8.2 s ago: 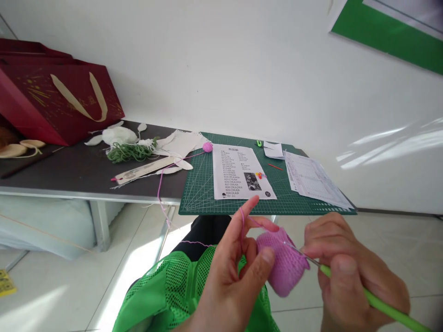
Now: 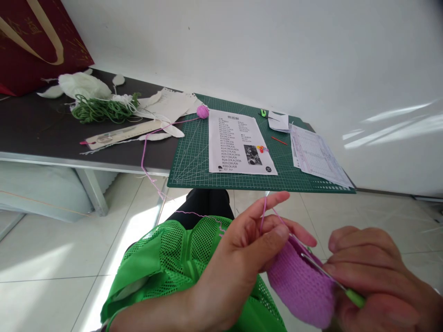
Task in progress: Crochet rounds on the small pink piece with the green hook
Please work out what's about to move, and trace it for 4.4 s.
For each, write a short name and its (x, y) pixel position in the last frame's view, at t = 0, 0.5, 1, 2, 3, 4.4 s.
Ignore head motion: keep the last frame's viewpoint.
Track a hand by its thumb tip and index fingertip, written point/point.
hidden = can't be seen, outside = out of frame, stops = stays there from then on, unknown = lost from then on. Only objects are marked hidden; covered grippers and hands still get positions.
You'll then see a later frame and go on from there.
small pink crochet piece: (301, 281) (308, 258) (297, 274) (301, 269) (283, 251) (274, 267)
green crochet hook: (353, 295) hidden hidden (350, 288) (357, 289) (341, 246)
left hand: (295, 218)/(291, 196) (299, 234)/(312, 222) (296, 243)/(281, 270) (271, 267)/(282, 287) (260, 261)/(274, 284) (254, 205)/(250, 234)

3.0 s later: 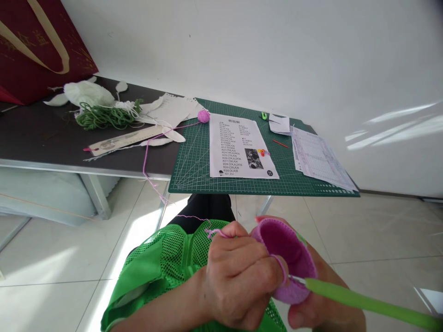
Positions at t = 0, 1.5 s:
small pink crochet piece: (286, 260) (276, 277)
green crochet hook: (363, 303) (345, 257)
left hand: (262, 271)/(277, 296) (256, 213)/(251, 243)
right hand: (293, 331)/(255, 226) (295, 282)/(278, 264)

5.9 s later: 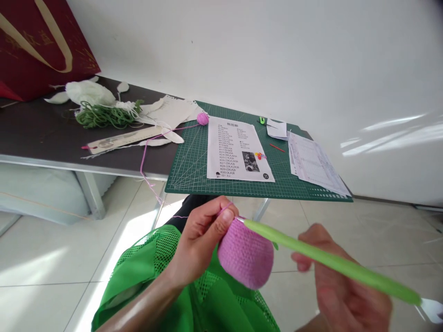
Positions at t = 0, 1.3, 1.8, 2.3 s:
small pink crochet piece: (246, 253) (273, 294) (272, 299) (266, 303)
green crochet hook: (329, 260) hidden (294, 305) hidden
left hand: (238, 206)/(238, 235) (288, 298)/(266, 192) (288, 311)/(266, 197) (287, 307)/(271, 206)

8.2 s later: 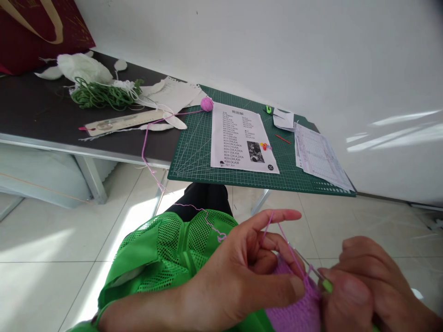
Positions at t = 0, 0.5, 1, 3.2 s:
small pink crochet piece: (294, 300) (290, 284) (295, 293) (280, 284)
green crochet hook: hidden (327, 290) (342, 296) (344, 306)
left hand: (345, 306)/(306, 220) (331, 311)/(272, 184) (324, 293)/(286, 187) (311, 281)/(280, 194)

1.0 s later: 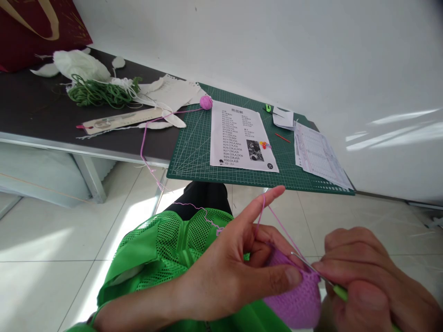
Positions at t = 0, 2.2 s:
small pink crochet piece: (294, 290) (279, 281)
green crochet hook: (341, 292) (342, 303)
left hand: (323, 289)/(285, 185) (310, 278)/(279, 192)
right hand: (347, 272)/(316, 283) (328, 272)/(322, 301)

